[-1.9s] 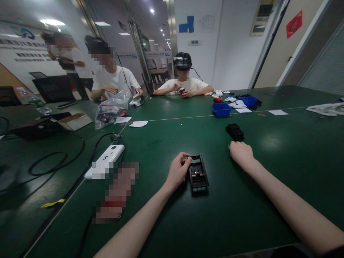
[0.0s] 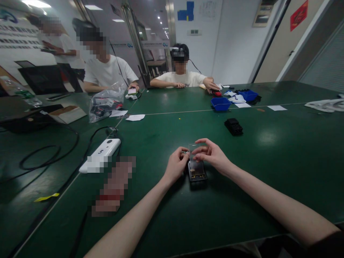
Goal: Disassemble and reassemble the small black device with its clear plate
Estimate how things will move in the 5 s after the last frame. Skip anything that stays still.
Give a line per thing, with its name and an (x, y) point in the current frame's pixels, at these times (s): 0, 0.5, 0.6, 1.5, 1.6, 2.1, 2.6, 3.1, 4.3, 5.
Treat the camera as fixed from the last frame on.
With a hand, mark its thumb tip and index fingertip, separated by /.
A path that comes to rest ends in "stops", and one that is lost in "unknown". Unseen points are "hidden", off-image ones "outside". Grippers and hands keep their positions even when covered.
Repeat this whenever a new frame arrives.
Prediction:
small black device: (197, 171) (196, 170) (196, 170) (197, 168) (197, 168) (195, 159) (225, 136) (249, 139) (255, 143) (255, 143)
small black device: (233, 126) (233, 126) (233, 126) (233, 126) (233, 126) (233, 126) (233, 126) (233, 126) (215, 125) (197, 166)
clear plastic plate: (197, 159) (196, 162) (196, 162) (196, 165) (196, 165) (195, 158) (223, 137) hidden hidden hidden
left hand: (191, 153)/(190, 154) (191, 153)/(190, 154) (191, 153)/(190, 154) (189, 152)/(191, 153) (190, 152)/(191, 153) (190, 152)/(186, 148) (191, 151)/(187, 148) (191, 151)/(188, 150) (190, 152)/(189, 149) (190, 150)/(189, 155)
right hand: (195, 157)/(195, 144) (196, 159)/(196, 146) (196, 159)/(196, 146) (196, 161)/(191, 152) (196, 161)/(191, 151) (194, 157)/(191, 144) (226, 141)/(221, 130) (247, 145)/(242, 137) (210, 131)/(206, 130) (214, 136)/(217, 129)

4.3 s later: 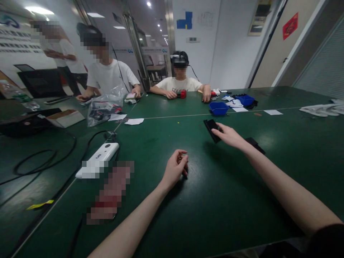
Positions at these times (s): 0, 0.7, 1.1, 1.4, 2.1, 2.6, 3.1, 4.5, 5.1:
small black device: (213, 130) (196, 171) (197, 170) (198, 170) (198, 176) stops
clear plastic plate: hidden (232, 133) (221, 134) (218, 138) (201, 149) (203, 153) (199, 164) (197, 170) (197, 173)
left hand: (189, 157)/(188, 154) (188, 155)/(188, 160) (189, 157)/(189, 157) (189, 157)/(188, 159) (190, 158)/(192, 162) (190, 158)/(191, 161) (192, 161)/(189, 158) stops
right hand: (208, 136)/(205, 135) (212, 141)/(216, 133) (214, 142)/(220, 138) (212, 147)/(214, 139) (206, 154)/(202, 148) (206, 152)/(206, 156) (198, 159)/(195, 148) (196, 165)/(192, 155) (197, 166)/(191, 158)

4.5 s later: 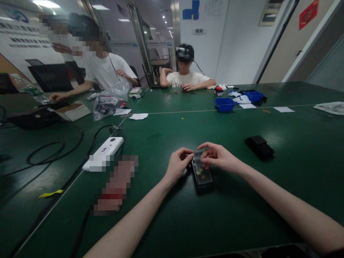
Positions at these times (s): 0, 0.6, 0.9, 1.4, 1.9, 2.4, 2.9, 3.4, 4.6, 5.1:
small black device: (260, 146) (260, 146) (260, 146) (260, 146) (260, 146) (260, 146) (260, 146) (260, 146) (254, 142) (198, 166)
small black device: (203, 173) (202, 172) (204, 173) (203, 170) (200, 168) (208, 147) (228, 129) (232, 126) (238, 127) (238, 127)
clear plastic plate: (202, 167) (202, 169) (203, 170) (202, 168) (200, 165) (207, 146) hidden hidden hidden hidden
left hand: (196, 155)/(194, 155) (195, 154)/(195, 154) (198, 158)/(195, 154) (197, 157)/(192, 154) (195, 155)/(189, 152) (195, 154)/(189, 149) (198, 157)/(195, 154) (198, 158)/(197, 155) (197, 158)/(196, 157) (192, 151)/(194, 149)
right hand: (201, 162)/(197, 151) (202, 162)/(196, 154) (201, 163)/(195, 154) (200, 161)/(196, 154) (197, 158)/(193, 152) (206, 146)/(204, 131) (231, 130)/(227, 125) (231, 131)/(229, 130) (237, 131)/(239, 129) (202, 152)/(198, 153)

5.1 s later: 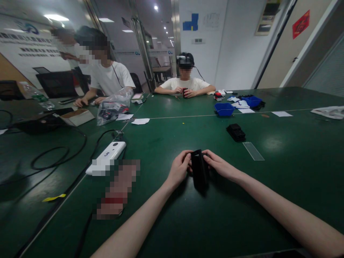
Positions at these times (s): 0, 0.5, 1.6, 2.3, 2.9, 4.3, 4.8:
small black device: (198, 169) (201, 174) (203, 175) (202, 178) (203, 177) (202, 172) (224, 151)
clear plastic plate: (253, 150) (253, 150) (217, 151) (203, 162) (203, 170) (201, 170) (223, 151)
left hand: (192, 155)/(195, 153) (195, 158)/(194, 160) (195, 159)/(194, 161) (195, 159)/(194, 162) (196, 158)/(194, 161) (196, 158)/(193, 157) (196, 158)/(195, 157)
right hand: (202, 156)/(199, 157) (205, 162)/(199, 165) (217, 157)/(216, 157) (201, 165)/(201, 147) (201, 174)/(197, 156) (199, 164)/(198, 155) (221, 145)/(221, 139)

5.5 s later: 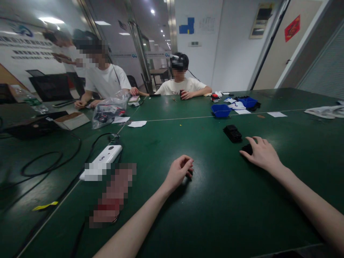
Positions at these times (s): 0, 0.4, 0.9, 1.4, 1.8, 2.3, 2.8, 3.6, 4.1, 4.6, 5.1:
small black device: (248, 149) (248, 147) (251, 149) (256, 151) stops
small black device: (233, 133) (233, 133) (231, 131) (217, 134) (193, 165) (196, 179) (196, 179) (196, 178) (197, 179) stops
clear plastic plate: hidden hidden hidden (234, 135) (234, 135) (233, 136) (213, 143) (210, 152) (208, 161) (197, 172) (197, 175)
left hand: (194, 160)/(194, 163) (194, 161)/(194, 165) (195, 161)/(195, 165) (193, 161)/(194, 162) (184, 155)/(185, 153) (190, 160)/(191, 162) stops
right hand: (241, 150)/(247, 138) (244, 149)/(247, 140) (229, 136)/(236, 127) (217, 138)/(217, 134) (198, 160)/(192, 164) (219, 145)/(221, 136) (212, 154)/(212, 151) (207, 162)/(203, 157) (205, 154)/(204, 147) (195, 166)/(195, 156) (196, 168)/(191, 159)

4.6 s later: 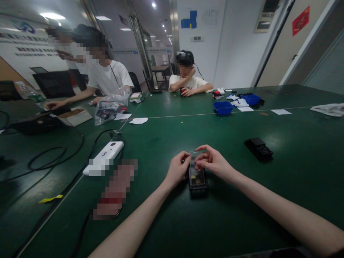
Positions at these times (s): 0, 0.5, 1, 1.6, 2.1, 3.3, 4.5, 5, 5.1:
small black device: (259, 148) (259, 148) (259, 148) (259, 148) (259, 148) (259, 148) (251, 145) (252, 145) (254, 146)
small black device: (198, 177) (199, 177) (199, 177) (199, 176) (195, 170) (231, 130) (238, 129) stops
left hand: (194, 157)/(192, 161) (194, 157)/(193, 161) (193, 157)/(193, 160) (195, 160)/(193, 159) (192, 157)/(189, 155) (192, 155)/(190, 154) (193, 156)/(193, 157) stops
right hand: (196, 163)/(197, 152) (197, 165)/(193, 156) (198, 165)/(192, 156) (198, 166)/(193, 155) (196, 160)/(191, 154) (234, 135)/(233, 130) (243, 137)/(251, 136) (245, 139)/(247, 135) (248, 138)/(247, 135)

